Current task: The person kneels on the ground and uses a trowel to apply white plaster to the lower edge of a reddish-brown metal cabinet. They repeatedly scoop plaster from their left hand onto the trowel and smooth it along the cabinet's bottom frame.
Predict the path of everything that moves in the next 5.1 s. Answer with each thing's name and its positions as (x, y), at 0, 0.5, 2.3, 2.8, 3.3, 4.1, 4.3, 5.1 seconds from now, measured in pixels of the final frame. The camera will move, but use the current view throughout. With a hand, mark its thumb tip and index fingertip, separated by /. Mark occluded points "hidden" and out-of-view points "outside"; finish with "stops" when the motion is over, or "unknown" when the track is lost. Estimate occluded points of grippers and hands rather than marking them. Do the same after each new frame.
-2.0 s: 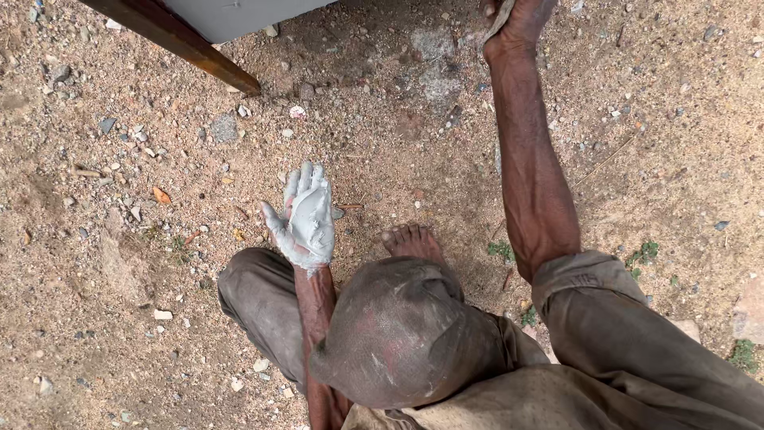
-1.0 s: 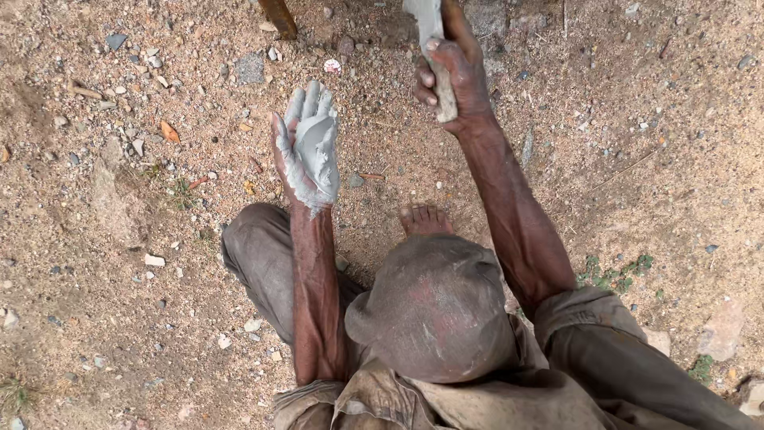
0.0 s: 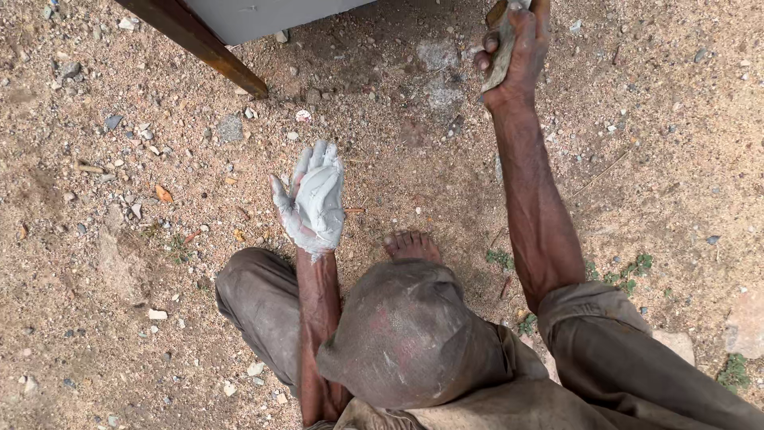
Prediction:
T-shaped plaster trowel: (505, 36) (454, 48) (358, 57) (351, 75) (345, 91) (350, 188) (398, 137) (300, 118)
lump of white plaster: (319, 198) (314, 222) (298, 230) (305, 239) (299, 238) (281, 193) (268, 210) hidden
left hand: (267, 180)/(308, 145) (267, 210)/(302, 179) (246, 223)/(275, 183) (258, 234)/(286, 199) (250, 235)/(280, 195) (221, 202)/(253, 143) (205, 217)/(237, 160) unknown
right hand: (513, 12)/outside outside/(465, 3) (349, 76)/(361, 19) unknown

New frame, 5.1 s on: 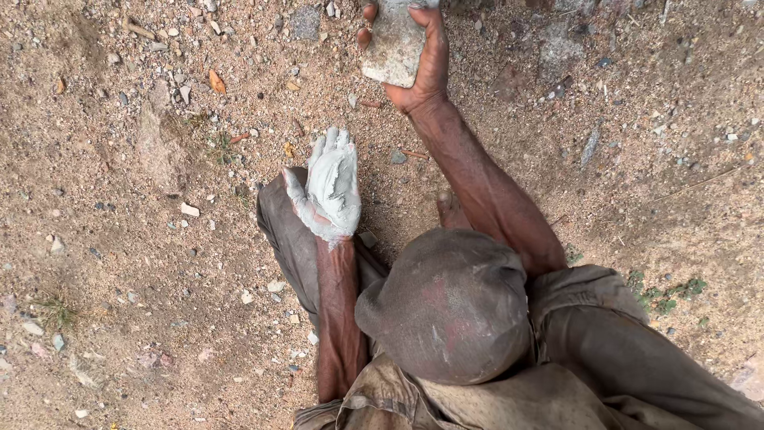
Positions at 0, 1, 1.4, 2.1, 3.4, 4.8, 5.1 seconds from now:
T-shaped plaster trowel: (396, 30) (631, 24) (506, 92) (402, 151) outside (389, 166) (404, 116)
lump of white plaster: hidden (378, 157) (384, 148) (351, 151) (343, 192) (358, 108) (316, 147)
right hand: (414, 12)/outside (628, 63)/(605, 28) (533, 111)/(493, 118) (434, 195)/(408, 151) outside (435, 186)/(415, 142) (438, 161)/(411, 107)

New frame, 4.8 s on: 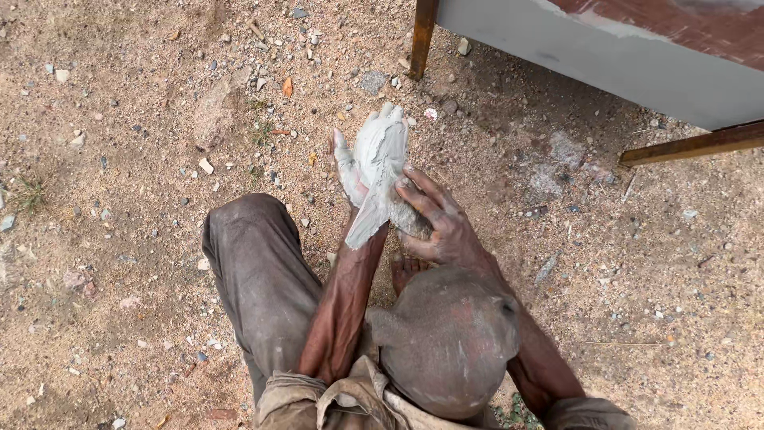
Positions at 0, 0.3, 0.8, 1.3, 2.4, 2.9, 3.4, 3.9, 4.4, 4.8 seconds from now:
T-shaped plaster trowel: (384, 201) (413, 172) (479, 186) (460, 157) hidden hidden hidden hidden hidden hidden
lump of white plaster: (382, 148) (339, 154) (380, 176) (333, 178) hidden hidden hidden hidden hidden hidden
left hand: (322, 137)/(376, 109) (271, 136)/(330, 89) (324, 149)/(396, 122) (276, 157)/(331, 123) unknown
right hand: (413, 234)/(412, 191) (423, 218)/(421, 169) (501, 207)/(464, 190) (481, 170)/(459, 168) unknown

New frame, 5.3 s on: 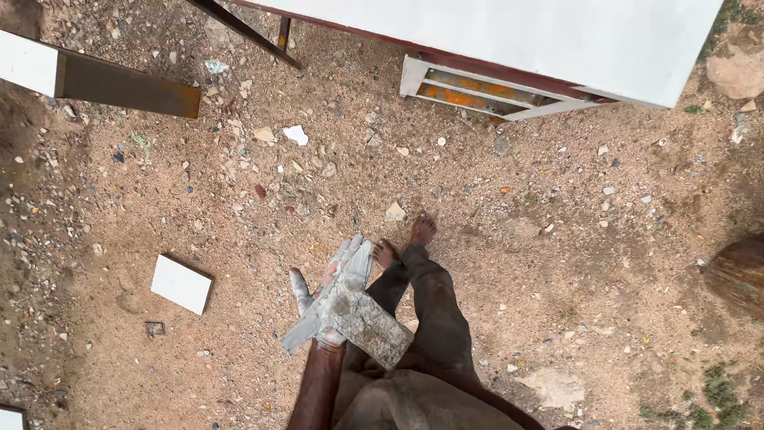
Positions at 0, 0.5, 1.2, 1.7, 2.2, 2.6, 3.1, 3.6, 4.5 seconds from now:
T-shaped plaster trowel: (349, 311) (372, 256) (402, 158) (412, 136) (437, 151) (443, 158) (409, 171) (412, 170) (420, 158)
lump of white plaster: hidden hidden hidden (389, 127) (403, 143) (398, 138) (409, 158) (413, 159) (398, 127)
left hand: (294, 272)/(344, 243) (324, 224)/(372, 208) (382, 127)/(418, 122) (361, 101)/(402, 89) (382, 111)/(419, 114) (388, 110)/(423, 113) (407, 122)/(433, 121) (381, 108)/(414, 121) (393, 105)/(417, 100)
right hand: (389, 380)/(379, 370) (392, 333)/(381, 330) (399, 187)/(411, 153) (409, 170)/(412, 138) (445, 174)/(431, 150) (443, 178)/(453, 155) (433, 180)/(406, 171) (435, 182)/(409, 174) (415, 182)/(429, 151)

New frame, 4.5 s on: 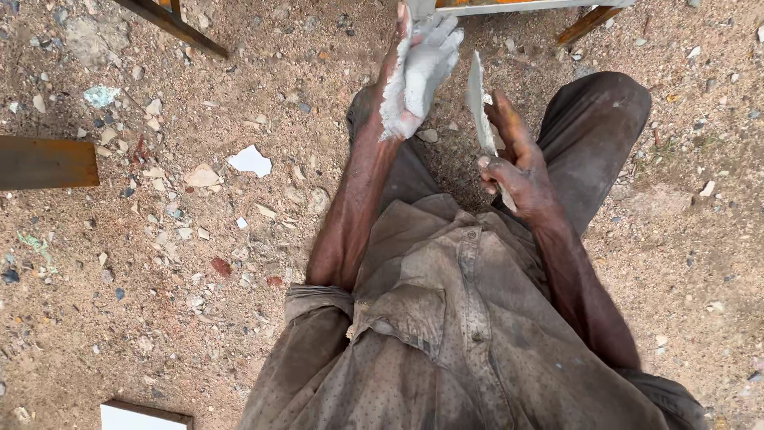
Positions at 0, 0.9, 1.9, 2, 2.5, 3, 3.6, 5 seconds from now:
T-shaped plaster trowel: (482, 119) outside outside outside outside outside outside outside
lump of white plaster: (419, 76) (390, 137) (392, 149) (392, 151) (399, 154) (396, 160) stops
left hand: (401, 26)/(441, 11) (368, 90)/(410, 85) (369, 107)/(411, 103) (369, 109)/(411, 104) (377, 114)/(416, 111) (377, 119)/(415, 116) (376, 121)/(416, 119) (376, 126)/(414, 123)
right hand: (487, 169)/(498, 101) outside outside outside outside outside outside outside

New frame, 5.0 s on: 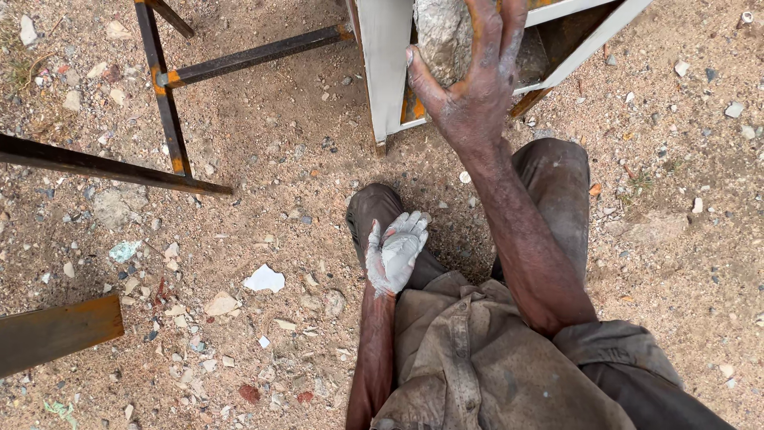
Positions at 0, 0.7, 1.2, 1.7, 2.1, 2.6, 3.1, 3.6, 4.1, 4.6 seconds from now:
T-shaped plaster trowel: (442, 30) (447, 27) (501, 92) (437, 202) (539, 42) (404, 48) (524, 174) (485, 206) outside outside
lump of white plaster: (399, 254) (401, 255) (380, 223) (399, 188) (385, 207) (381, 232) (396, 205) (420, 155) (401, 228) (409, 235)
left hand: (373, 225)/(407, 213) (376, 223)/(409, 212) (345, 201)/(379, 171) (350, 181)/(390, 133) (338, 188)/(377, 152) (340, 212)/(373, 180) (334, 176)/(403, 129) (390, 115)/(431, 107) (379, 193)/(410, 184) (389, 203)/(418, 196)
right hand: (417, 63)/outside (427, 65)/(474, 1) (509, 149)/(502, 93) (472, 247)/(447, 196) (570, 121)/(563, 37) (489, 120)/(434, 45) (554, 190)/(512, 175) (504, 224)/(480, 192) (497, 41)/outside (501, 53)/outside

